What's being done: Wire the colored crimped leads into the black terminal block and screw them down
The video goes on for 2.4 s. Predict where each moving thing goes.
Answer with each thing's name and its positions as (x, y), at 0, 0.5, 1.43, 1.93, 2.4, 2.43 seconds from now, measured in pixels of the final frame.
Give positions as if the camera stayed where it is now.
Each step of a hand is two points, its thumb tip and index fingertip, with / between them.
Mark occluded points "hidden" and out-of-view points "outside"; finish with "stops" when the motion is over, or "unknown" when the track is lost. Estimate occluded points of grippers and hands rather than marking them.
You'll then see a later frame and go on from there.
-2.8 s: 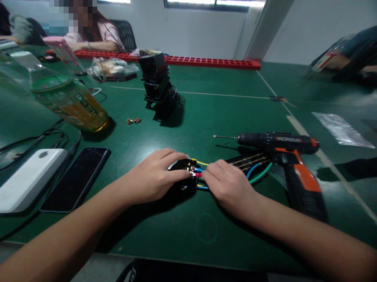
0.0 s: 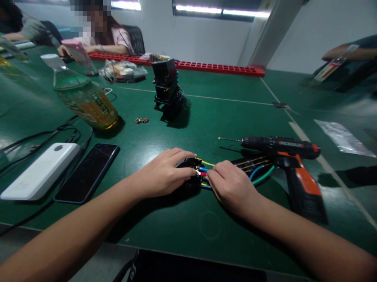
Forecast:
black and orange cordless drill: (287, 161) (287, 161) (287, 161) (290, 161) (304, 159) (308, 158)
right hand: (209, 176)/(213, 183) (211, 177)/(214, 180) (296, 171)/(304, 176) (291, 160)/(286, 167) (300, 165)/(293, 163) (300, 165)/(293, 163)

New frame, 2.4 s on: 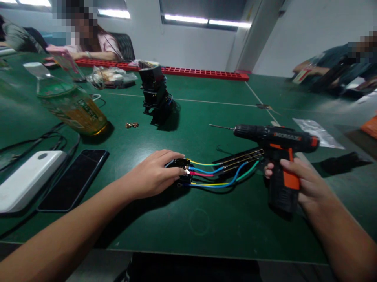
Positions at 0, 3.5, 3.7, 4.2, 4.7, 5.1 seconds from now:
black and orange cordless drill: (281, 152) hidden hidden hidden hidden (224, 109)
left hand: (177, 174)/(186, 172) (173, 171)/(181, 169) (173, 171)/(179, 168) (176, 172)/(184, 153) (177, 173)/(183, 157) (178, 173)/(185, 156)

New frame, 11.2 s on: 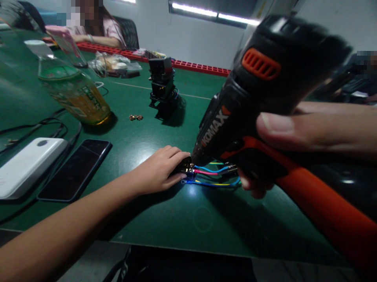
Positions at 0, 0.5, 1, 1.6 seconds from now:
black and orange cordless drill: (259, 122) hidden hidden (267, 128)

